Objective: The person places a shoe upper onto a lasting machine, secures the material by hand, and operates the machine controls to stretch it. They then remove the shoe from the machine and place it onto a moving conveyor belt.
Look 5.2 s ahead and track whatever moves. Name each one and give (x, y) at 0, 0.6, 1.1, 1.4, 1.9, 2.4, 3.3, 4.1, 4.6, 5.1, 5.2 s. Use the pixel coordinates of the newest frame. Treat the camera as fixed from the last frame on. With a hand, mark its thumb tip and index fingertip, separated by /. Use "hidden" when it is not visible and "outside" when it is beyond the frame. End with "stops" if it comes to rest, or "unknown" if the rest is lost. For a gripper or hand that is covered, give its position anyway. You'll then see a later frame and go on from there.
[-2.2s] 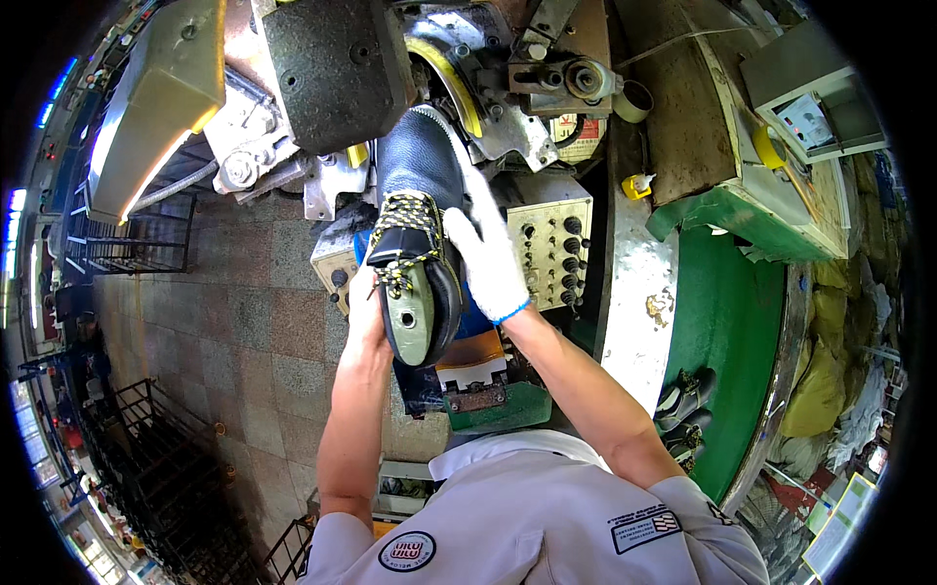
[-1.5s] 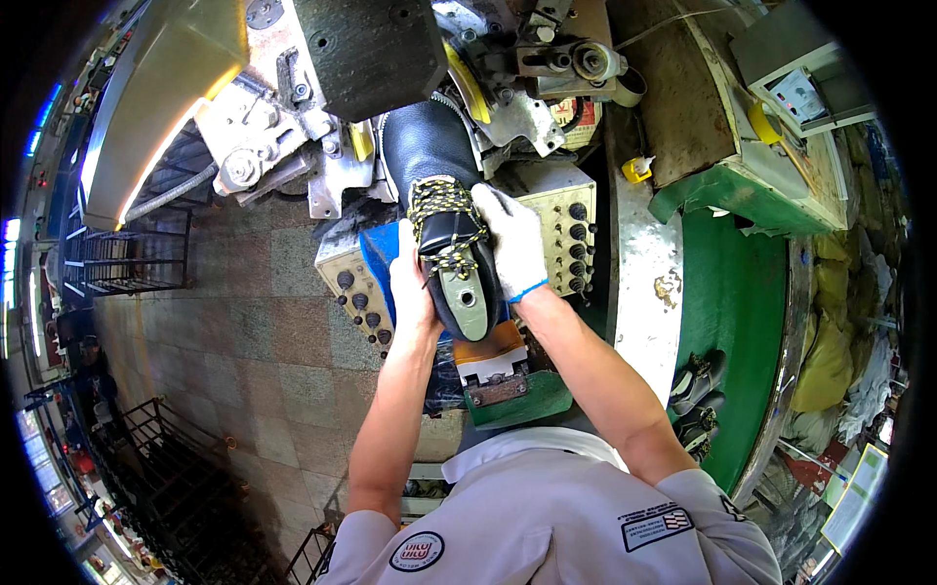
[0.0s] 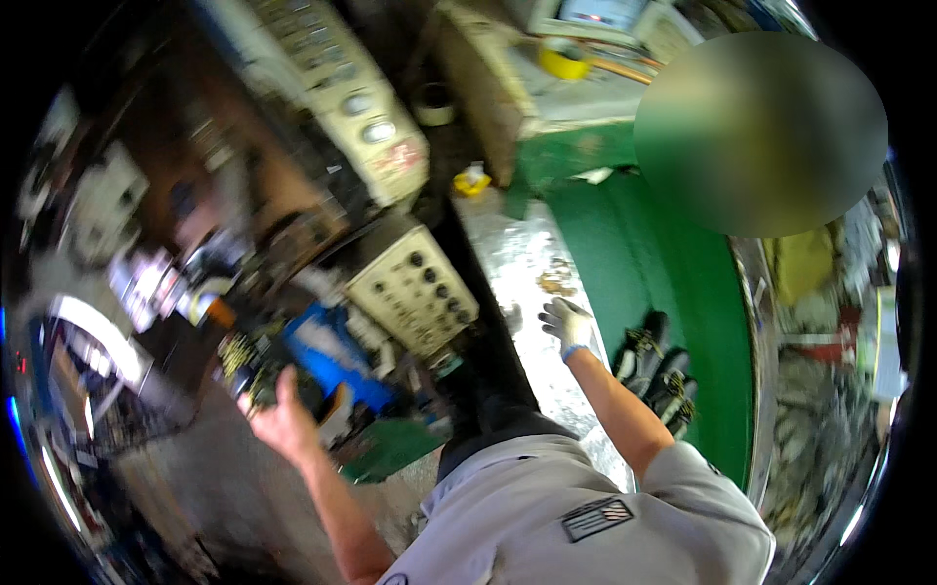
black shoe with yellow laces on a last: (256, 373) (262, 383) (255, 377) (244, 388) (250, 471) (250, 471) (250, 471) (250, 471) (250, 471) (325, 502) (324, 510)
black shoe with yellow laces on a last: (593, 175) (601, 160) (579, 272) (437, 359) (252, 412) (230, 368) (232, 367) (249, 364) (268, 390) stops
left hand: (287, 371)/(259, 366) (264, 397)/(255, 405) (287, 374)/(264, 372) (300, 365)/(271, 358) (253, 400)/(238, 368) (241, 355)/(230, 338) (254, 356)/(279, 337) (262, 359)/(284, 339) (346, 381)/(349, 371) (385, 433)/(382, 424) (377, 452)/(367, 442)
right hand: (557, 297)/(554, 295) (591, 147)/(588, 149) (610, 265)/(581, 258) (511, 314)/(471, 323) (329, 352)/(323, 336) (277, 327)/(280, 310) (281, 314)/(287, 312) (299, 334)/(287, 318) (347, 315)/(350, 297) (409, 355)/(413, 327) (394, 374)/(395, 339)

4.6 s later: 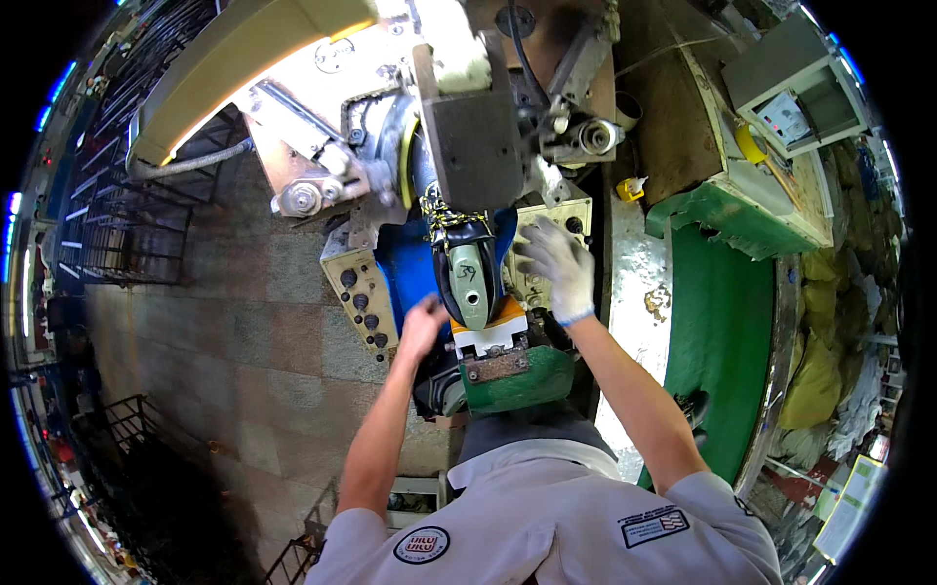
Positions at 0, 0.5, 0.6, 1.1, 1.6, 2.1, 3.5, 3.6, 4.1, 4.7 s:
black shoe with yellow laces on a last: (438, 390) (440, 403) (438, 406) (560, 342) (658, 346) (675, 368) (682, 395) stops
black shoe with yellow laces on a last: (463, 260) (463, 260) (463, 260) (463, 260) (463, 260) (376, 221) (698, 373) (693, 372) (697, 417) (700, 410)
left hand: (440, 304)/(438, 298) (454, 374)/(448, 364) (444, 390)/(429, 376) (548, 420)/(503, 383) (676, 323)/(660, 309) (428, 253)/(399, 241) (720, 316)/(709, 313) (713, 315)/(700, 314) (522, 322)/(505, 307) (490, 355)/(483, 344)
right hand: (541, 232)/(532, 220) (589, 294)/(582, 274) (581, 303)/(573, 276) (603, 350)/(577, 300) (707, 324)/(684, 300) (704, 330)/(692, 342) (727, 356)/(715, 300) (724, 346)/(711, 302) (716, 375)/(715, 385) (739, 220)/(741, 222)

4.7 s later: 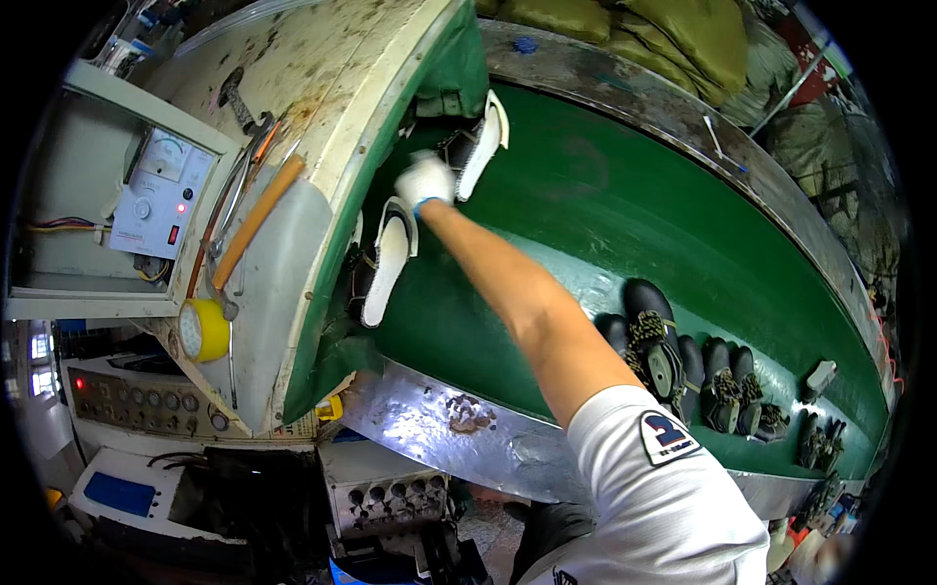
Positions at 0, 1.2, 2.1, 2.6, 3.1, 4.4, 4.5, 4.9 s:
black shoe with yellow laces on a last: (474, 146) (394, 561) outside outside outside outside outside outside
right hand: (403, 176)/(410, 163) outside/(370, 580) outside outside/(296, 584) outside (431, 419)/(432, 411) (457, 362)/(455, 354) (412, 284)/(412, 282)

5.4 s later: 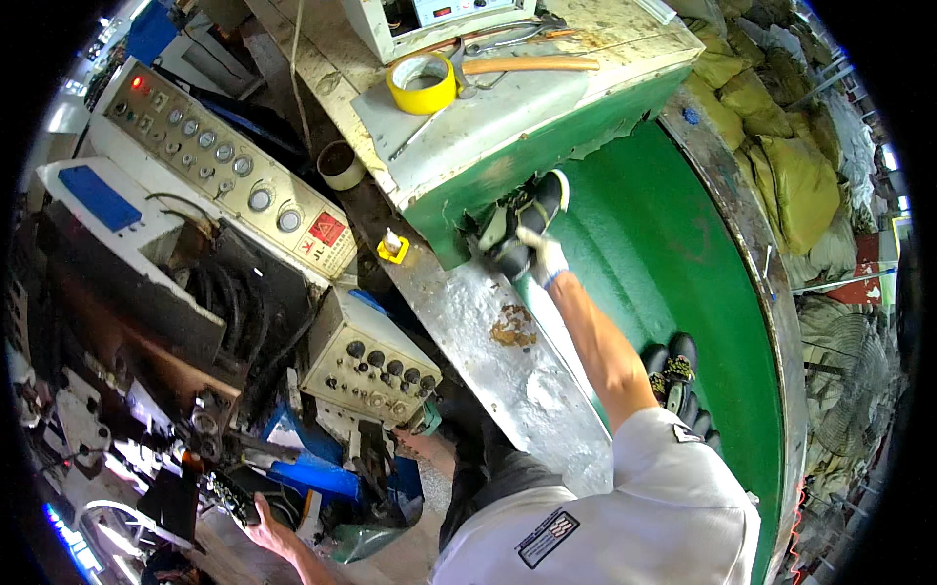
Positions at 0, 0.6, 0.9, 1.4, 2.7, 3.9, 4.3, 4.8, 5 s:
black shoe with yellow laces on a last: (237, 499) (223, 507) (258, 559) (258, 559) (258, 559) (302, 579) (344, 551) (464, 504) (489, 491)
black shoe with yellow laces on a last: (524, 222) (322, 480) (276, 498) (238, 466) (243, 470) (246, 481) stops
left hand: (258, 492)/(245, 492) (267, 487)/(244, 478) (251, 506)/(239, 482) (231, 464)/(234, 451) (239, 458)/(257, 443) (310, 584)/(312, 563) (269, 503)/(302, 480) (442, 457)/(447, 435) (485, 445)/(477, 417)
right hand: (524, 232)/(522, 226) (355, 472)/(340, 459) (286, 475)/(283, 464) (247, 448)/(248, 429) (250, 433)/(261, 439) (287, 549)/(274, 517) (337, 545)/(317, 483) (463, 511)/(450, 427) (490, 495)/(482, 410)

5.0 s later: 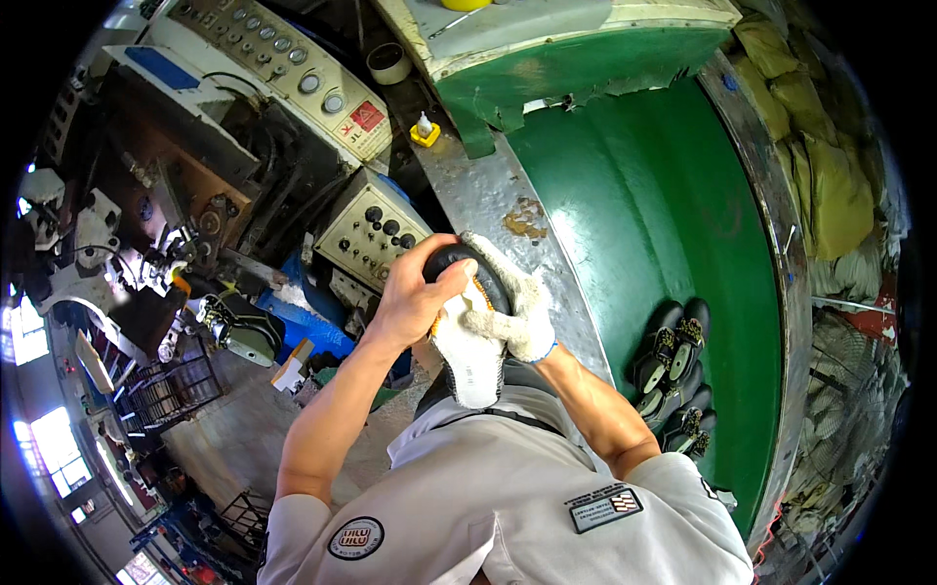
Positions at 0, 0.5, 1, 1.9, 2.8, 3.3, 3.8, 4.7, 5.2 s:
black shoe with yellow laces on a last: (466, 322) (518, 313) (652, 322) hidden (659, 332) stops
black shoe with yellow laces on a last: (239, 326) hidden hidden (320, 357) (361, 350) (501, 360) (609, 320) (648, 307) (648, 307)
left hand: (469, 268)/(467, 249) (527, 257)/(523, 232) (273, 357)/(269, 349) (320, 337)/(317, 326) (347, 328)/(352, 280) (518, 286)/(518, 288) (487, 235)/(478, 222) (344, 343)/(341, 335) (340, 362)/(341, 357)
right hand: (465, 320)/(472, 239) (527, 288)/(527, 228) (634, 276)/(660, 262) (474, 314)/(493, 277) (364, 326)/(361, 266) (515, 347)/(524, 266) (620, 265)/(624, 258) (542, 61)/(546, 55) (532, 113)/(563, 138)

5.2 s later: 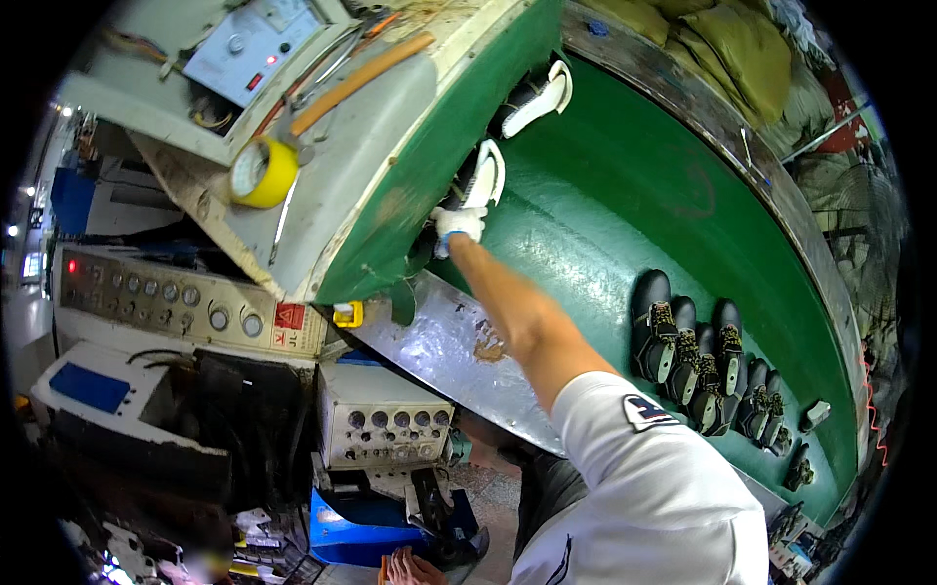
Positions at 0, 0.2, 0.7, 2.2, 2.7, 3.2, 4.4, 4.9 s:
black shoe with yellow laces on a last: (474, 187) (473, 242) (371, 499) (301, 547) (300, 545) (311, 543) hidden hidden
black shoe with yellow laces on a last: (533, 99) (533, 99) (533, 99) (533, 99) (533, 99) (533, 99) (533, 99) (571, 116)
left hand: (408, 559)/(407, 554) (419, 550)/(408, 544) (378, 560)/(370, 555) (295, 557)/(302, 538) (295, 556)/(308, 534) (298, 553)/(306, 535) (310, 574)/(304, 577) (313, 568)/(300, 571)
right hand: (435, 212)/(482, 214) (468, 244)/(460, 248) (428, 518)/(387, 502) (285, 541)/(288, 530) (284, 539)/(290, 537) (295, 533)/(312, 536) (553, 189)/(559, 198) (548, 116)/(563, 123)

